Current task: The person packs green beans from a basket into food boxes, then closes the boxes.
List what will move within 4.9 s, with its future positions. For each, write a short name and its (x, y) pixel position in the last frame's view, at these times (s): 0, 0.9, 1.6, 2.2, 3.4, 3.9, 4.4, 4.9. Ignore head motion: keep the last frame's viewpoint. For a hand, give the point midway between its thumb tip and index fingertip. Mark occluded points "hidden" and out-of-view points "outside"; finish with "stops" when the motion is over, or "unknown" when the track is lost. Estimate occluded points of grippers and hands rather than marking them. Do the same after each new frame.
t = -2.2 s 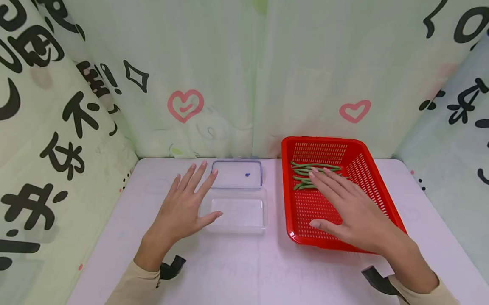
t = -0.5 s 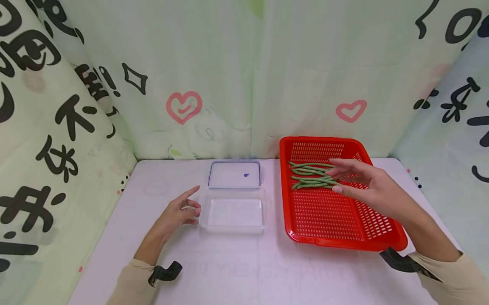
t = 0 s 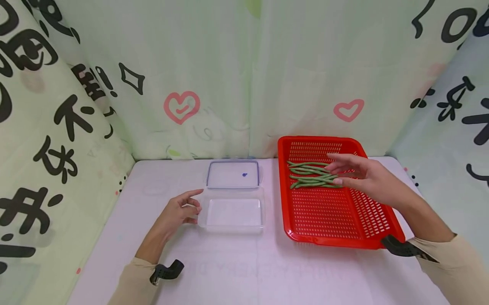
long green bean: (310, 179) (310, 179) (310, 179) (310, 179) (310, 178) (314, 178) (316, 170) (315, 164)
right hand: (335, 169) (328, 165) (320, 168) (321, 177) (327, 180) (329, 180) (331, 174) (335, 165)

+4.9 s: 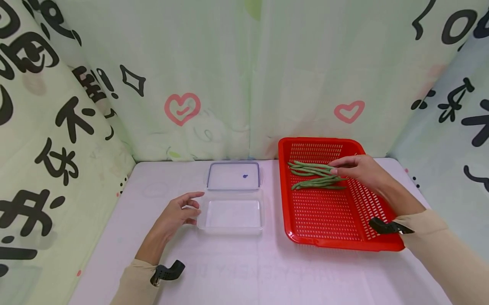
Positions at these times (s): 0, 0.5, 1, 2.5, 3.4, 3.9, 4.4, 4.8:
long green bean: (316, 166) (307, 167) (296, 167) (270, 185) (247, 196) (238, 202) stops
right hand: (336, 167) (328, 164) (316, 166) (284, 184) (261, 197) (250, 201) stops

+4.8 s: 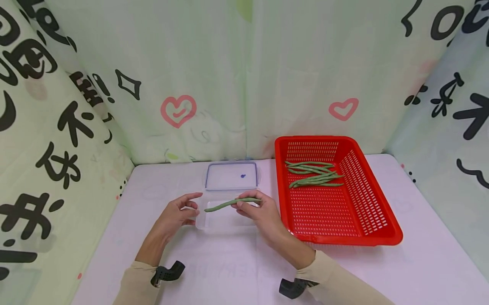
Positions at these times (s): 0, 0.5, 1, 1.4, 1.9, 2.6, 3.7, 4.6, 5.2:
long green bean: (232, 202) (232, 205) (230, 221) stops
right hand: (245, 199) (242, 203) (240, 199) (243, 196) (260, 199) (293, 187) (314, 169) (320, 175) (325, 178)

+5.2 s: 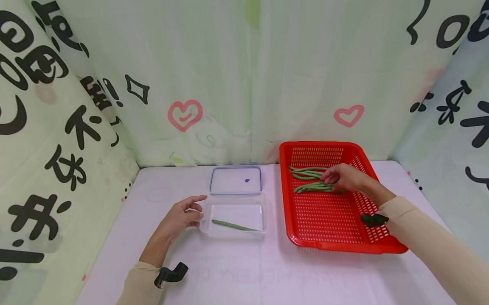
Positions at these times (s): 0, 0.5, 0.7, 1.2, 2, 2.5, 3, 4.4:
curved green bean: (312, 173) (312, 174) (313, 174) (313, 174) (313, 175) (314, 174) (313, 168) (272, 176)
right hand: (330, 184) (333, 186) (335, 186) (333, 186) (332, 182) (333, 178) (334, 172) (296, 183)

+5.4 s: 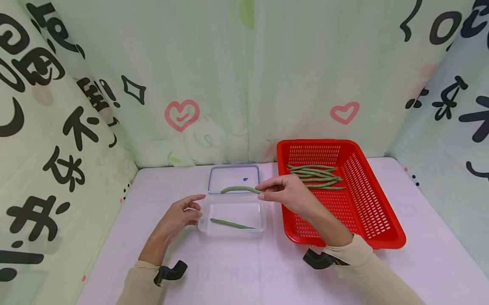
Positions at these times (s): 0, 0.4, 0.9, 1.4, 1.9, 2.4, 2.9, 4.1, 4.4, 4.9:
curved green bean: (241, 188) (234, 193) (228, 199) (227, 226) stops
right hand: (264, 192) (256, 195) (247, 201) (244, 203) (256, 201) (273, 194) (297, 186) (317, 178) (318, 179) (321, 184)

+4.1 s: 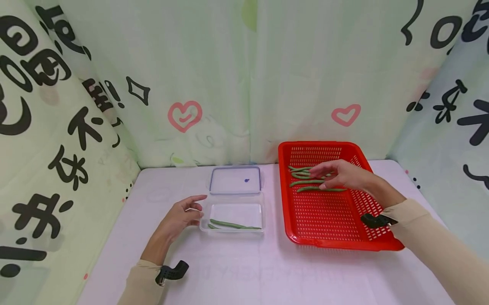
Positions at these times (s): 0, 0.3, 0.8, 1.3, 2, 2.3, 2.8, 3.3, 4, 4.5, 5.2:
green bean: (306, 177) (306, 177) (306, 177) (306, 177) (310, 178) (311, 179) (312, 182) (310, 176) (304, 176) (294, 178) (280, 181)
right hand: (319, 179) (320, 181) (322, 186) (329, 187) (324, 182) (325, 183) (328, 186) (328, 184) (320, 182) (310, 184) (297, 186)

